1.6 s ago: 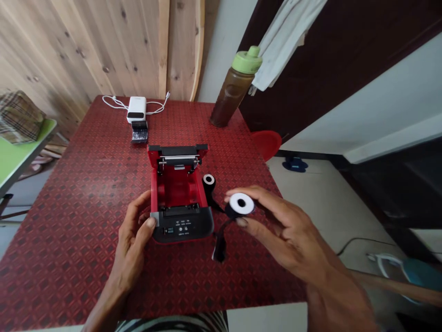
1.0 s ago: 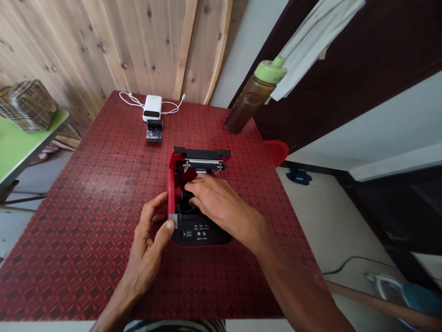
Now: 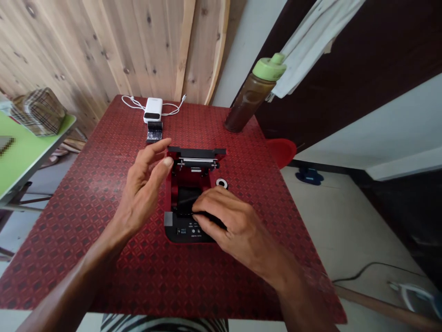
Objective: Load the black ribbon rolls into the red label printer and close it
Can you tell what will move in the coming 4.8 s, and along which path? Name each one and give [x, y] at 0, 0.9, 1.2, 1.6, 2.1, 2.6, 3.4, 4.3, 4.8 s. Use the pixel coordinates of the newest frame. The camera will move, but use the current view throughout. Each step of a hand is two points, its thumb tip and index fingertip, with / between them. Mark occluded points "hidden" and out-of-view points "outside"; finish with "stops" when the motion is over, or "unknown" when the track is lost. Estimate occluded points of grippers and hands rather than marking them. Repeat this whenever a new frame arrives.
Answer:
black ribbon roll with white core: [189, 199] hidden hidden hidden hidden [191, 198] [186, 189] [249, 225] [228, 221]
left hand: [170, 159]/[170, 144] [175, 200]/[170, 178] [173, 202]/[168, 181] [170, 211]/[167, 189] [170, 209]/[167, 188] [169, 212]/[167, 189] [169, 213]/[167, 188] [165, 212]/[164, 189] [165, 212]/[164, 190]
right hand: [196, 208]/[192, 218] [206, 221]/[201, 226] [213, 226]/[207, 224] [223, 242]/[228, 217] [216, 242]/[223, 213] [226, 217]/[222, 201] [189, 193]/[186, 194] [250, 232]/[244, 218] [232, 229]/[221, 213]

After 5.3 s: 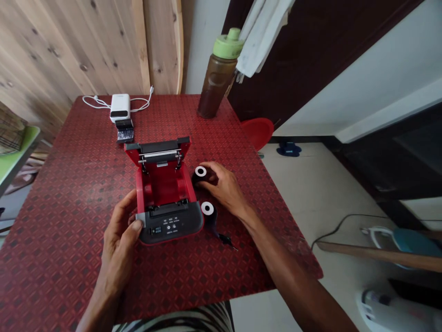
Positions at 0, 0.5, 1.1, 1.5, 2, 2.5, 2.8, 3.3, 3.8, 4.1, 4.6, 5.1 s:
black ribbon roll with white core: [200, 174] [184, 186] [157, 190] [159, 192] [153, 196] hidden hidden hidden hidden hidden [160, 191] [157, 187]
left hand: [139, 215]/[137, 192] [141, 215]/[139, 191] [140, 215]/[140, 192] [140, 216]/[139, 192] [134, 207]/[136, 187] [136, 176]/[141, 182] [146, 198]/[139, 178] [145, 200]/[139, 179] [143, 211]/[139, 188] [144, 209]/[140, 186] [142, 209]/[140, 186] [138, 213]/[138, 188]
right hand: [199, 181]/[198, 170] [198, 193]/[184, 178] [170, 186]/[161, 194] [167, 188]/[159, 194] [168, 203]/[162, 213] [184, 219]/[169, 216] [181, 216]/[170, 217] [181, 220]/[168, 212] [198, 231]/[201, 209] [196, 226]/[203, 203] [185, 198]/[168, 191] [162, 188]/[154, 191]

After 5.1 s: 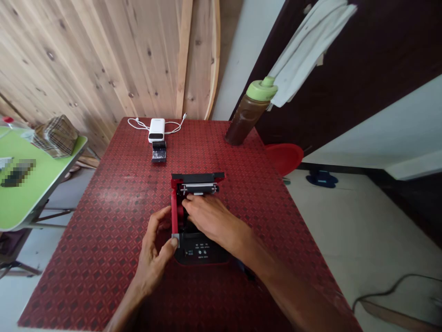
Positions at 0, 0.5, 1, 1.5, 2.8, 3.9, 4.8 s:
black ribbon roll with white core: hidden [232, 243] [232, 243] [232, 243] [191, 214] [193, 216] hidden
black ribbon roll with white core: [188, 210] [249, 201] [223, 192] stops
left hand: [174, 234]/[172, 209] [173, 234]/[171, 209] [174, 234]/[171, 208] [175, 233]/[172, 207] [175, 236]/[172, 209] [169, 181]/[171, 167] [181, 222]/[174, 200]
right hand: [192, 211]/[184, 212] [240, 209]/[239, 198] [219, 196]/[219, 191] [239, 219]/[232, 208] [195, 212]/[187, 216] [196, 223]/[196, 234] [210, 241]/[204, 245]

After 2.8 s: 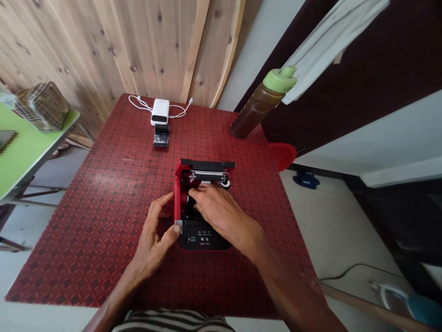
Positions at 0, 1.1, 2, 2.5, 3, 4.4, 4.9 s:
black ribbon roll with white core: [193, 201] [198, 203] hidden hidden hidden [192, 199] [287, 227]
left hand: [179, 221]/[175, 195] [179, 164]/[180, 150] [186, 208]/[177, 186] [183, 216]/[176, 192] [182, 220]/[176, 194] [179, 222]/[175, 195] [178, 221]/[175, 194]
right hand: [198, 199]/[188, 203] [201, 210]/[199, 221] [214, 229]/[209, 231] [231, 240]/[235, 226] [227, 248]/[242, 229] [194, 199]/[186, 200] [279, 232]/[277, 216]

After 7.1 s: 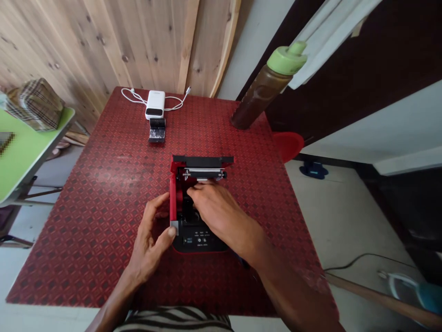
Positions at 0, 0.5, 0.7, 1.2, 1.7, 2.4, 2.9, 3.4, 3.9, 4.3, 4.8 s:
black ribbon roll with white core: [190, 198] [193, 203] [193, 201] hidden hidden hidden hidden [200, 202] [189, 198] [191, 196] [250, 177]
left hand: [173, 224]/[169, 195] [171, 219]/[170, 194] [164, 189]/[161, 166] [179, 198]/[169, 182] [180, 207]/[172, 184] [176, 220]/[171, 195] [176, 217]/[170, 195] [176, 219]/[171, 194] [174, 221]/[171, 193] stops
right hand: [197, 196]/[191, 204] [210, 205]/[183, 204] [204, 214]/[192, 222] [214, 231]/[201, 227] [207, 230]/[199, 225] [218, 243]/[240, 218] [216, 244]/[247, 216] [226, 217]/[220, 205] [193, 195]/[182, 197] [196, 198]/[189, 201] [241, 180]/[249, 177]

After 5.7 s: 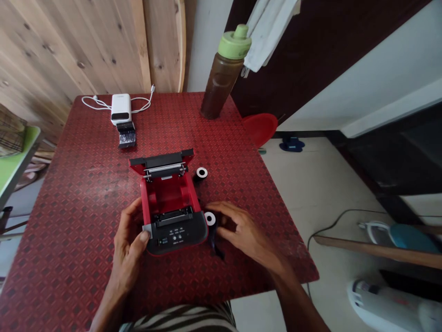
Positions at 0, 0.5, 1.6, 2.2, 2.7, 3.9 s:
black ribbon roll with white core: [210, 221] [197, 209] [162, 203] [162, 205] hidden hidden
left hand: [146, 225]/[144, 199] [145, 228]/[142, 200] [146, 228]/[143, 199] [123, 174]/[133, 159] [149, 210]/[140, 188] [148, 223]/[144, 202]
right hand: [218, 222]/[203, 210] [204, 208]/[189, 200] [171, 206]/[158, 211] [178, 211]/[170, 222] [183, 234]/[171, 231] [194, 244]/[205, 217]

